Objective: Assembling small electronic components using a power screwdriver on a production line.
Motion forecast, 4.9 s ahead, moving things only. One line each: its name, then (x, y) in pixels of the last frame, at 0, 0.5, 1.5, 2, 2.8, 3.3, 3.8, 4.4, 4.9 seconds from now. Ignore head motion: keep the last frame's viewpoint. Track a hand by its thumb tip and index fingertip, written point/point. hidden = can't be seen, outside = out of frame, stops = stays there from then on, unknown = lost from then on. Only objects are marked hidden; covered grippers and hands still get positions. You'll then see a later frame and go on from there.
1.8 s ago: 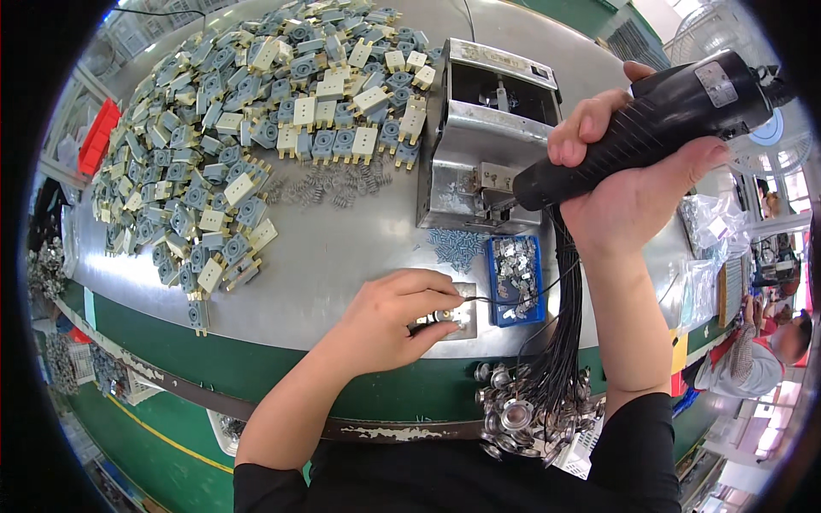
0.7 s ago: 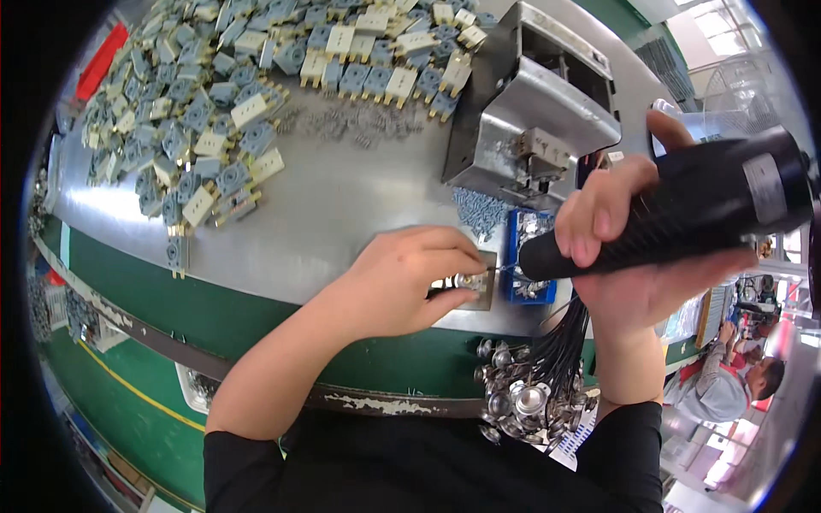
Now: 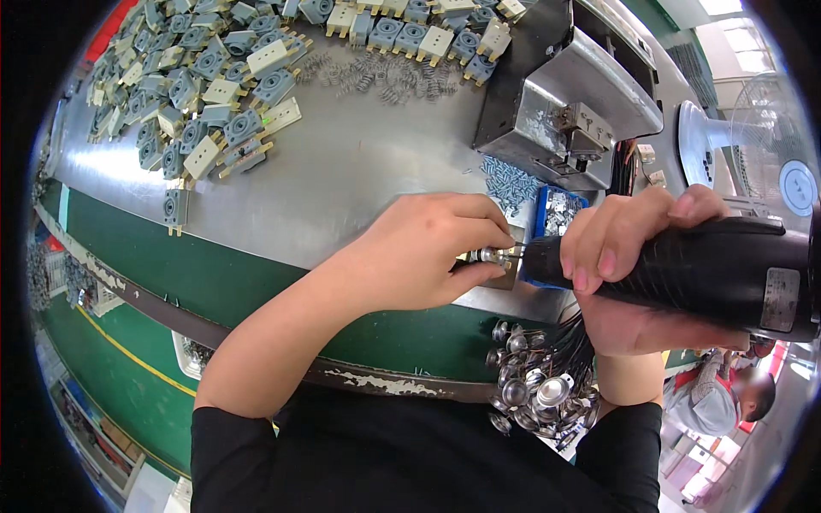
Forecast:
black electric screwdriver: (680, 269) (680, 289) (720, 138) (714, 131) (714, 190) (676, 206) (669, 239) (679, 256) (646, 163)
assembled thermostat with black lead: (485, 256) (486, 257) (483, 256) (485, 256) (489, 255) (484, 257) (478, 251) (488, 253) (493, 283)
right hand: (739, 386)/(686, 185) (736, 403)/(695, 177) (802, 207)/(718, 71) (799, 201)/(711, 64) (811, 270)/(701, 65) (771, 324)/(648, 63) (736, 376)/(649, 160) (762, 389)/(698, 99) (716, 254)/(644, 101)

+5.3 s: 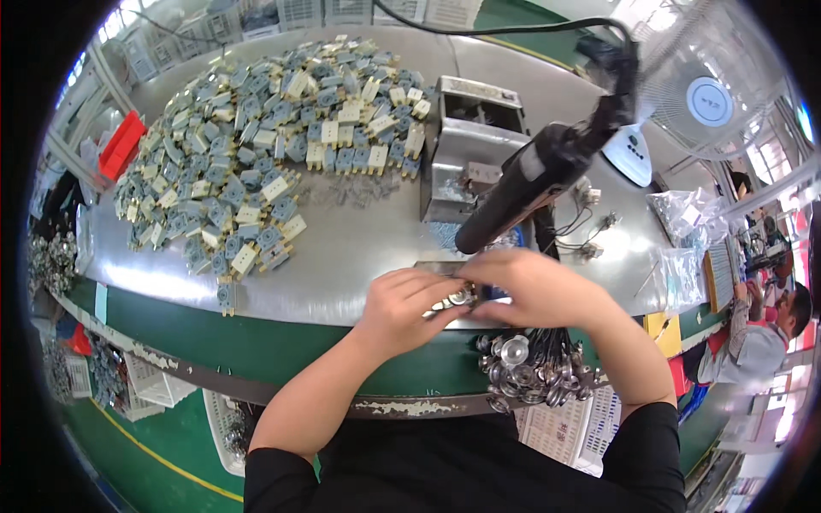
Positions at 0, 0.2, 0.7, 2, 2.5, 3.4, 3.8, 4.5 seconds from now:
assembled thermostat with black lead: (455, 298) (449, 287) (579, 237) (595, 200) stops
round metal capsule with black lead: hidden hidden hidden hidden (459, 284) (438, 288) (459, 298) (466, 304)
left hand: (461, 310)/(458, 290) (453, 298)/(443, 275) (455, 325)/(439, 276) (445, 314)/(445, 300) (462, 302)/(472, 268) (450, 313)/(444, 282) (456, 316)/(475, 296) (471, 321)/(474, 312)
right hand: (482, 309)/(468, 270) (469, 308)/(458, 274) (556, 239)/(565, 211) (608, 255)/(587, 248) (503, 302)/(502, 294) (483, 301)/(478, 291) (490, 297)/(487, 291) (466, 304)/(485, 295)

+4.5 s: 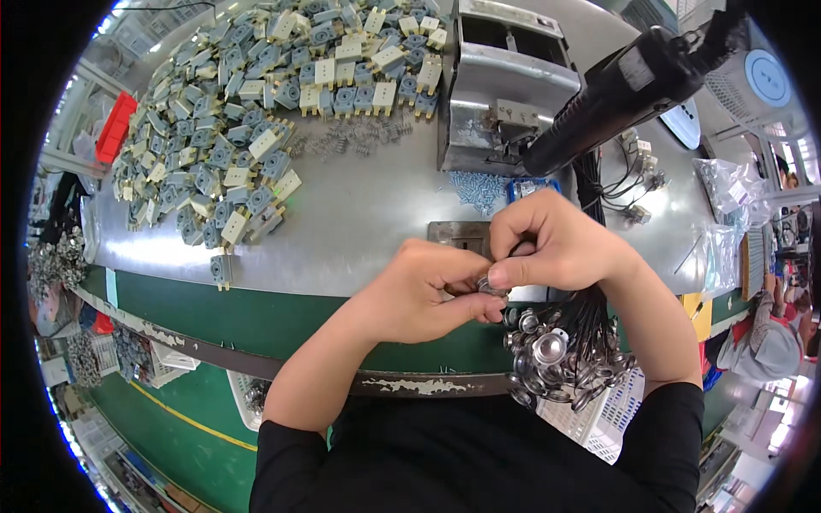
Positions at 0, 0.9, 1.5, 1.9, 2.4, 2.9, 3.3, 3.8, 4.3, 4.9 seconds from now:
round metal capsule with black lead: (489, 285) (469, 252) (471, 257) (477, 254) (494, 259) (504, 254) (513, 248) (464, 285) (464, 285) hidden
gray switch body with brass terminals: (266, 224) (266, 224) (266, 224) (266, 224) (266, 224) (280, 234) (324, 250) (302, 323) (264, 310) (252, 365)
cream plastic switch cover: (286, 186) (286, 186) (286, 186) (286, 186) (286, 186) (286, 186) (286, 186) (292, 184) (327, 215) (262, 285)
left hand: (494, 304)/(499, 292) (475, 251)/(489, 245) (477, 254)/(484, 270) (485, 253)/(484, 259) (451, 259)/(452, 235) (285, 252)/(267, 236) (329, 269)/(318, 243) (322, 342)/(300, 309) (289, 334)/(259, 295) (223, 360)/(262, 269)
right hand: (489, 286)/(513, 274) (510, 270)/(479, 239) (510, 264)/(476, 236) (509, 267)/(489, 245) (527, 274)/(511, 231) (549, 252)/(545, 243) (519, 287)/(493, 238) (327, 196)/(312, 177) (340, 216)/(335, 199) (287, 286)/(272, 250)

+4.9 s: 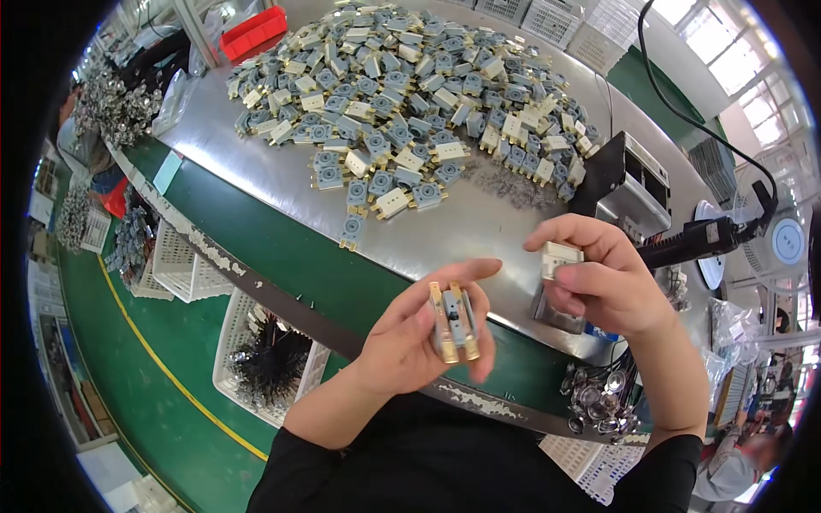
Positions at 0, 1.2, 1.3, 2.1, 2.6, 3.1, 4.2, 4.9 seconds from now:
gray switch body with brass terminals: (454, 321) (549, 366) (554, 369) (534, 371) (545, 366) (534, 371) (556, 369) (569, 365)
cream plastic switch cover: (561, 262) (593, 347) (586, 356) (557, 366) (603, 338) (560, 370) (559, 373) (568, 380)
left hand: (438, 305)/(486, 249) (502, 356)/(540, 307) (520, 364)/(548, 313) (513, 375)/(524, 331) (513, 376)/(531, 334) (507, 378)/(524, 332) (543, 369)/(555, 328) (534, 367)/(552, 334)
right hand: (556, 270)/(527, 241) (568, 406)/(569, 308) (558, 393)/(568, 318) (537, 410)/(540, 341) (586, 394)/(569, 292) (544, 413)/(548, 338) (542, 383)/(547, 331) (532, 378)/(594, 365)

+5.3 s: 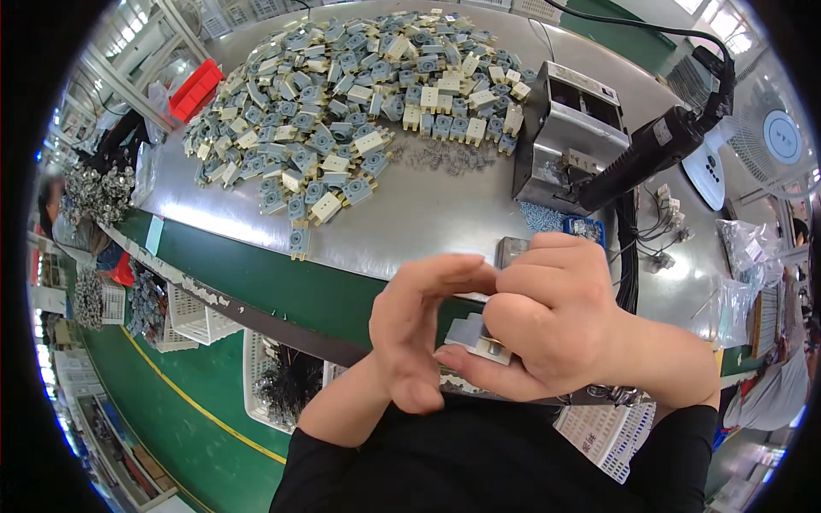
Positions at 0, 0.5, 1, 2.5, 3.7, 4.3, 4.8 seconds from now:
round metal capsule with black lead: hidden hidden hidden (545, 280) (545, 280) (551, 285) (625, 245)
gray switch body with brass terminals: (472, 336) (434, 310) (442, 335) (520, 251) (526, 265) stops
cream plastic switch cover: (485, 350) (446, 319) (446, 338) hidden hidden hidden hidden
left hand: (475, 361)/(490, 268) (440, 320)/(446, 268) (387, 358)/(486, 304) (511, 272)/(518, 238) (520, 279)/(524, 259) (486, 226)/(486, 204) (443, 184)/(440, 170)
right hand: (446, 350)/(531, 335) (454, 349)/(501, 326) (409, 374)/(447, 327) (593, 258)/(590, 244) (594, 265)/(597, 260) (577, 308)/(573, 299) (624, 258)/(613, 264)

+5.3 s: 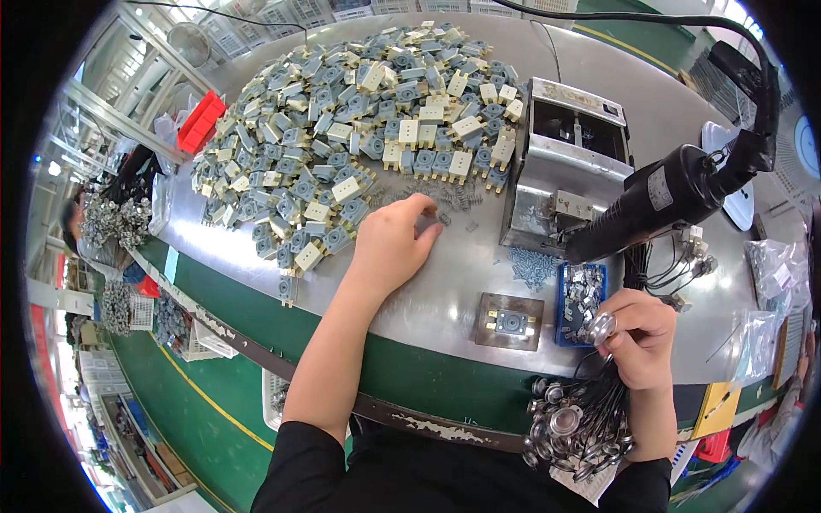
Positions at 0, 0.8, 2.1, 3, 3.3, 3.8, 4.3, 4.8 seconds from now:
round metal capsule with black lead: (600, 328) (577, 295) (512, 321) stops
left hand: (435, 231)/(426, 212) (506, 329)/(512, 313) (517, 338)/(522, 314) (510, 343)/(518, 316) (511, 343)/(515, 312) (517, 337)/(515, 292) (514, 339)/(516, 316) (515, 337)/(516, 315)
right hand: (600, 339)/(598, 334) (590, 319)/(585, 303) (551, 323)/(544, 319) (561, 332)/(542, 312) (551, 329)/(530, 312) (546, 322)/(520, 313) (553, 324)/(536, 312) (565, 306)/(539, 289)

